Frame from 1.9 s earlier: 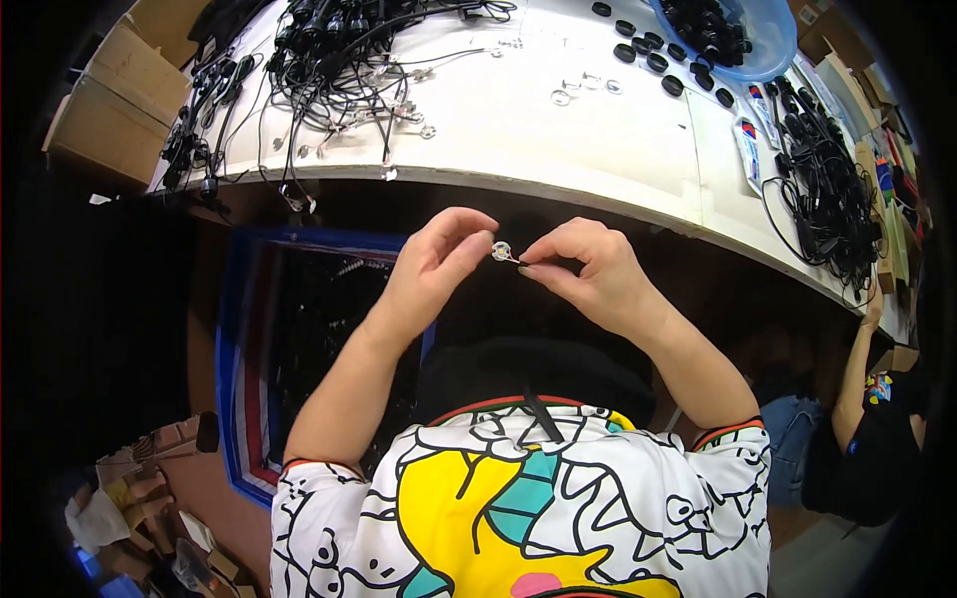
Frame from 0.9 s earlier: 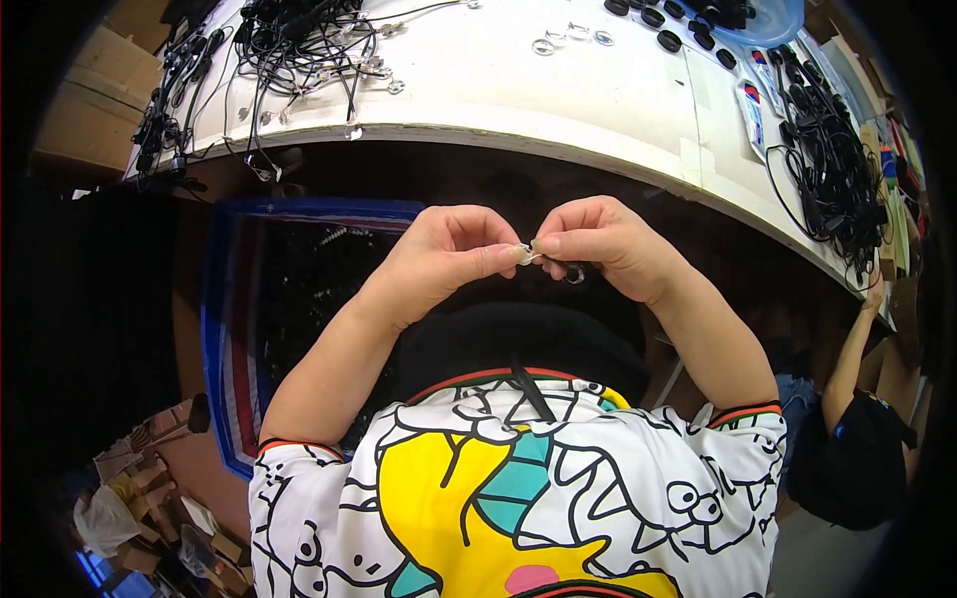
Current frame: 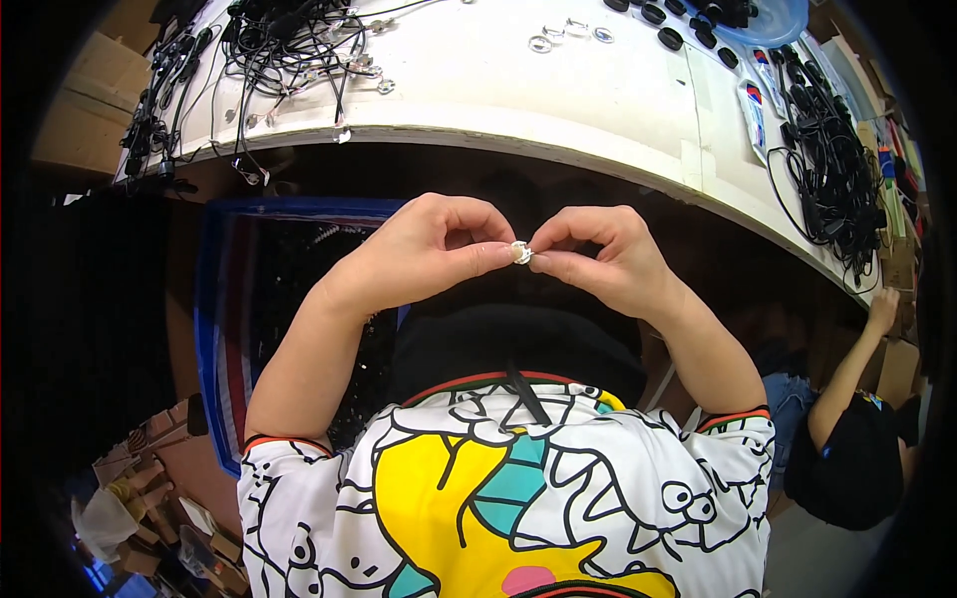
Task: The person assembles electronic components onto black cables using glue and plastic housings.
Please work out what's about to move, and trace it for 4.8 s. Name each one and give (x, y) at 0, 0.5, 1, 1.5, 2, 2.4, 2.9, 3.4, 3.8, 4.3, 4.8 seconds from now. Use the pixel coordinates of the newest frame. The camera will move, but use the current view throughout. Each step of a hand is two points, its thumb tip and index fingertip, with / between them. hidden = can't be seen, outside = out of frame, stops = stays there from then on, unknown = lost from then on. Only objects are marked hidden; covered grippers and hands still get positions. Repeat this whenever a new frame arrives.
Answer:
black gooseneck lamp with LED and cable: (522, 253) (519, 251) (518, 218) (525, 211) (538, 223) (487, 197) (484, 205) (474, 243) (464, 239) (472, 231) (484, 245)
white glue tube with nozzle: (754, 118) (754, 118) (754, 118) (754, 118) (754, 118) (748, 122) (742, 127) (547, 275) (534, 274) (621, 295) (604, 321)
left hand: (513, 257)/(510, 254) (513, 257)/(508, 261) (506, 216)/(505, 227) (508, 207)/(510, 220) (547, 250)/(538, 178) (535, 212)/(519, 200) (536, 214)/(529, 209) (527, 262)/(524, 240) (521, 257)/(512, 239) (521, 255)/(517, 213) (511, 262)/(522, 238)
right hand: (545, 263)/(538, 256) (544, 252)/(532, 240) (554, 241)/(538, 231) (549, 233)/(539, 216) (563, 205)/(565, 188) (730, 84)/(745, 76) (745, 83)/(748, 103) (530, 255)/(548, 246) (518, 247)/(538, 243) (585, 238)/(572, 262) (559, 264)/(547, 291)

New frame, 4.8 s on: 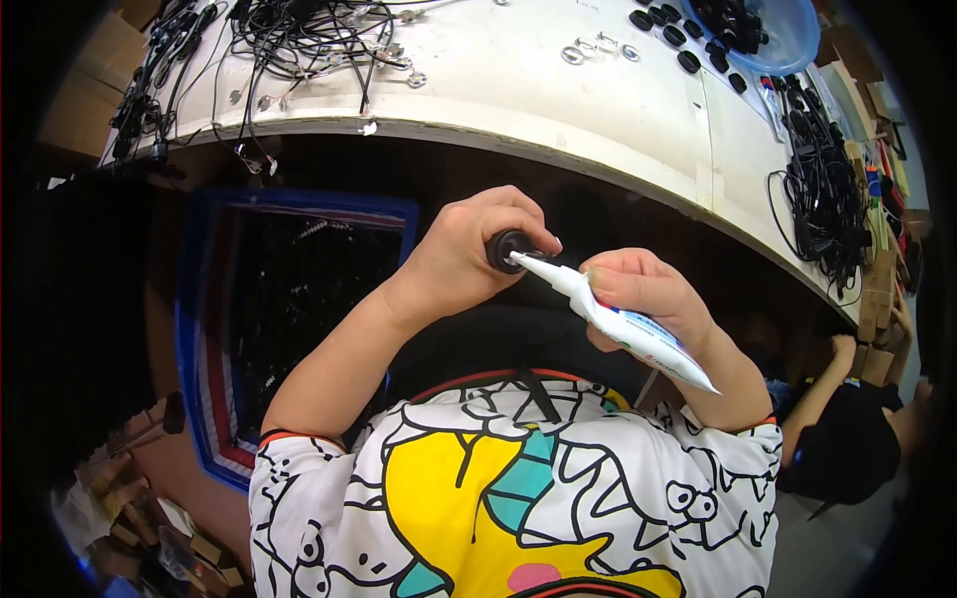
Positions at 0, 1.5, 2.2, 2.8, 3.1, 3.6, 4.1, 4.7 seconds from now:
black gooseneck lamp with LED and cable: (510, 251) (560, 223) (521, 140) (572, 180) (582, 205) (553, 127) (582, 141) (577, 164)
white glue tube with nozzle: (634, 330) (753, 167) (773, 142) stops
clear round lens: (630, 52) (630, 52) (630, 52) (630, 52) (630, 52) (630, 52) (620, 117) (586, 152)
left hand: (535, 269)/(549, 246) (575, 266)/(587, 194) (641, 161)/(608, 61) (685, 181)/(654, 80) (657, 219)/(682, 110) (576, 156)/(586, 104) (604, 160)/(596, 158) (576, 206)/(606, 168)
right hand: (593, 275)/(579, 300) (755, 129)/(747, 143) (527, 302)/(502, 238) (509, 271)/(504, 258) (509, 266)/(501, 256) (645, 70)/(646, 59) (645, 139)/(626, 102) (694, 77)/(695, 58)

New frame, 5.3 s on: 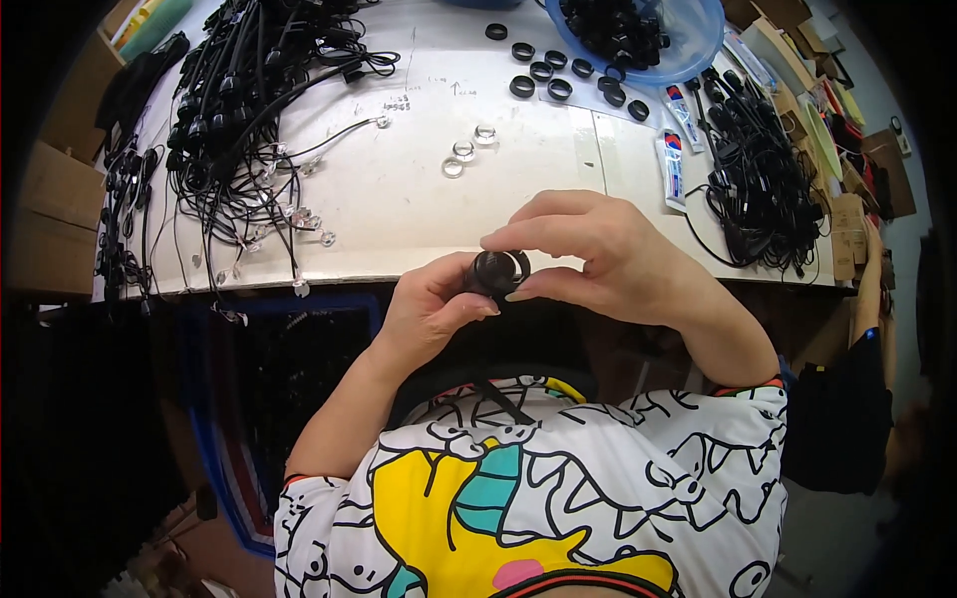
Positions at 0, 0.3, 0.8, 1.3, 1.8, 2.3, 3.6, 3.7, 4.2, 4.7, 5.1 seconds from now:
black gooseneck lamp with LED and cable: (489, 277) (474, 311) (476, 305) (515, 299) (515, 285) (511, 287) (233, 220) (244, 206) (392, 160) (740, 82) (716, 70)
black plastic ring cap: (507, 268) (503, 310) (508, 300) (538, 295) (535, 279) (534, 282) (242, 227) (278, 210) (451, 156) hidden hidden
left hand: (494, 306)/(502, 275) (486, 336)/(500, 296) (493, 335)/(502, 301) (516, 332)/(521, 294) (524, 318)/(519, 282) (523, 322)/(511, 284) (265, 256)/(296, 200) (286, 232)/(317, 194) (478, 182)/(495, 151) (463, 128)/(457, 99) (409, 108)/(391, 73)
right hand: (533, 287)/(504, 247) (530, 317)/(505, 290) (532, 331)/(516, 273) (553, 332)/(535, 276) (532, 306)/(553, 263) (535, 313)/(547, 278) (477, 329)/(470, 311) (495, 328)/(483, 313) (535, 345)/(527, 330) (799, 197)/(803, 203) (821, 165)/(806, 133)

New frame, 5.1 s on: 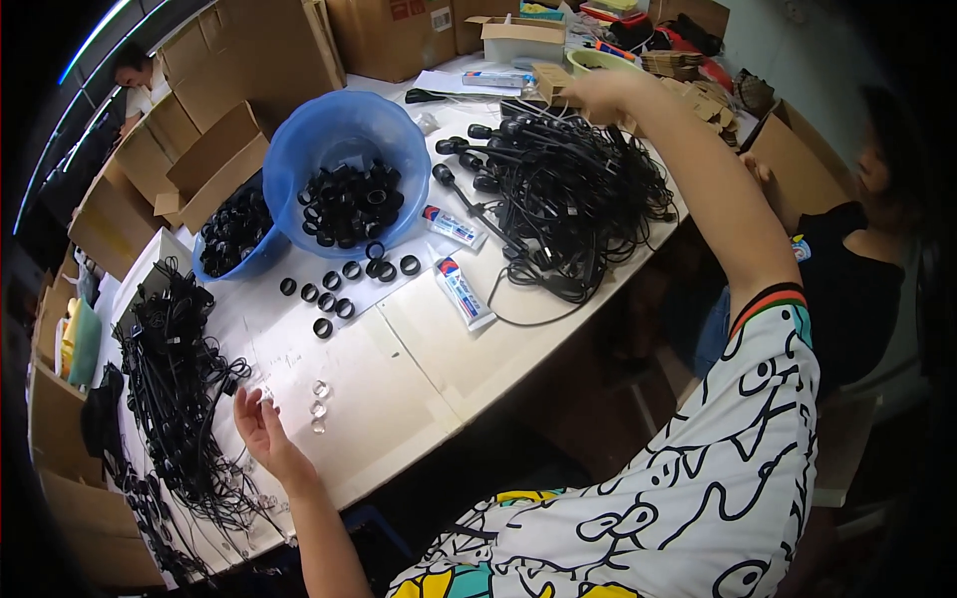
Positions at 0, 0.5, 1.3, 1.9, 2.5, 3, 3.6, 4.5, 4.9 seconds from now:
white glue tube with nozzle: (464, 293) (464, 293) (464, 293) (481, 287) (430, 376) (427, 382) (419, 370) (436, 323) (432, 322)
crumpled white tissue: (426, 121) (413, 146) (391, 192) (353, 331) (369, 333) (379, 351) (374, 349) (322, 340) (357, 351)
left hand: (266, 405)/(243, 386) (275, 424)/(260, 408) (293, 410)/(275, 388) (315, 333)/(323, 327) (340, 347)/(341, 333) (350, 355)/(348, 347) (341, 357)/(339, 336) (290, 344)/(294, 331) (326, 362)/(324, 348)
right hand: (598, 114)/(565, 101) (428, 117)/(423, 113) (406, 211)/(393, 198) (453, 272)/(471, 260) (388, 361)/(400, 365) (387, 373)/(398, 373) (391, 344)/(387, 367) (412, 293)/(426, 290) (357, 354)/(350, 336)

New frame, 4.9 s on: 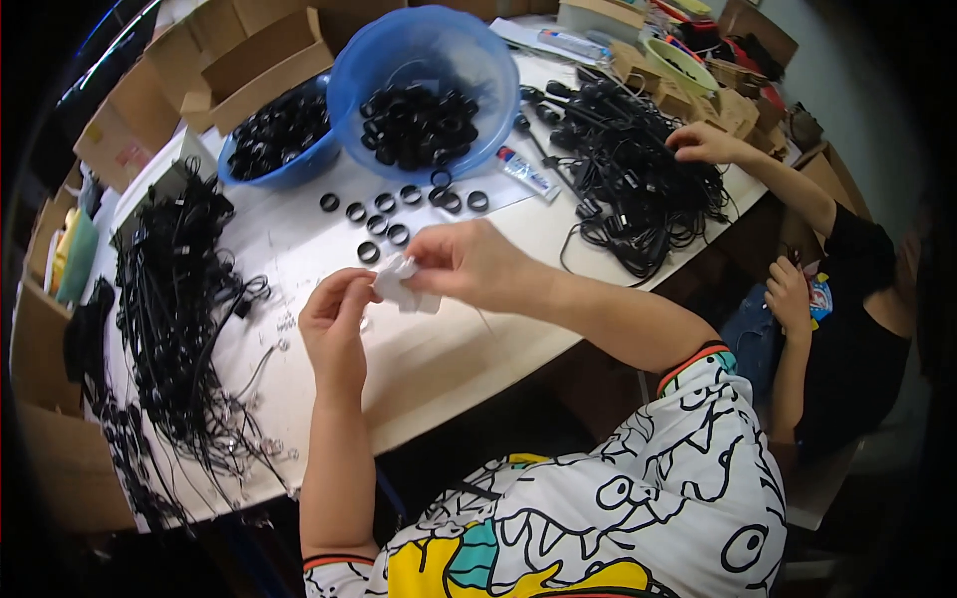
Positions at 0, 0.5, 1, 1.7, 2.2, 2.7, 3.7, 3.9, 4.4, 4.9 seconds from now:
crumpled white tissue: (404, 284) (497, 97) (557, 2) hidden hidden hidden hidden hidden hidden hidden
black gooseneck lamp with LED and cable: hidden hidden hidden hidden (198, 408) (194, 403) (283, 503) (317, 481) (326, 459) (340, 475)
left hand: (378, 290)/(378, 274) (356, 283)/(356, 260) (390, 282)/(395, 261) (426, 293)/(431, 278) (429, 296)/(432, 285) (421, 443)/(422, 416) (289, 586)/(272, 533) (305, 558)/(304, 511) (319, 543)/(302, 484) (326, 537)/(319, 476)
right hand: (418, 286)/(411, 265) (521, 63)/(524, 62) (560, 0)/(564, 2) (370, 188)/(368, 182) (268, 248)/(263, 247) (236, 322)/(235, 312) (471, 522)/(455, 512) (470, 493)/(473, 489) (462, 473)/(449, 451) (474, 456)/(458, 442)

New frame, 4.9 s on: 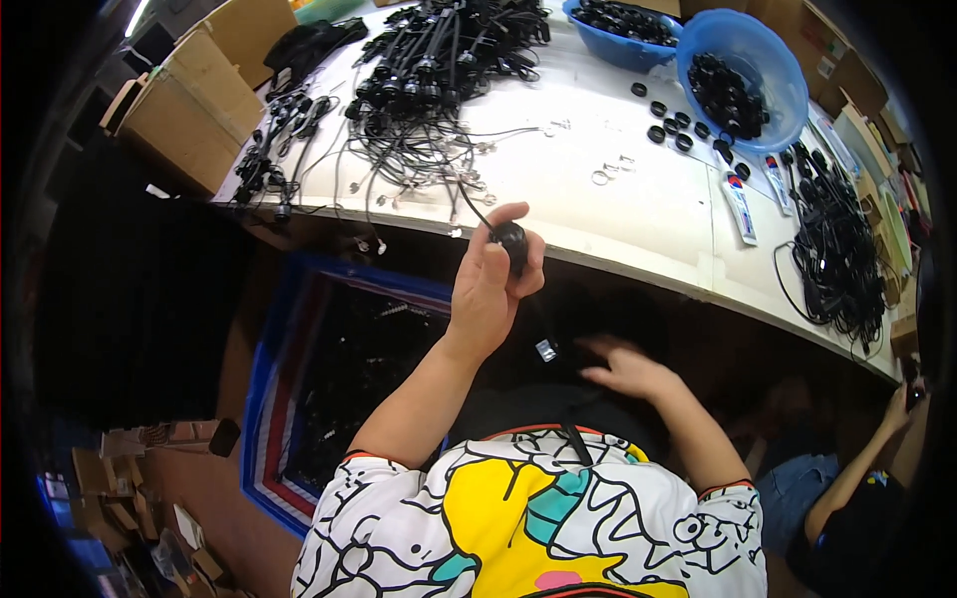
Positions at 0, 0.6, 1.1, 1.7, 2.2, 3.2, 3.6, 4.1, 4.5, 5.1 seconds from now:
black gooseneck lamp with LED and cable: (510, 245) (602, 344) (573, 325) (590, 342) (590, 352) (587, 347) (591, 336) (594, 340) (595, 322) (600, 305)
left hand: (480, 244)/(518, 208) (606, 364)/(609, 324) (564, 304)/(571, 317) (574, 332)/(572, 333) (578, 343)/(581, 341) (573, 339)/(571, 341) (579, 326)/(583, 330) (584, 330)/(583, 333) (587, 313)/(589, 317) (588, 297)/(593, 304)
right hand: (588, 367)/(583, 346) (602, 300)/(595, 300) (596, 331)/(595, 326) (603, 331)/(597, 342) (599, 346)/(603, 351) (603, 335)/(602, 346) (600, 326)/(596, 333) (612, 335)/(608, 325) (615, 327)/(610, 314) (608, 317)/(604, 303)

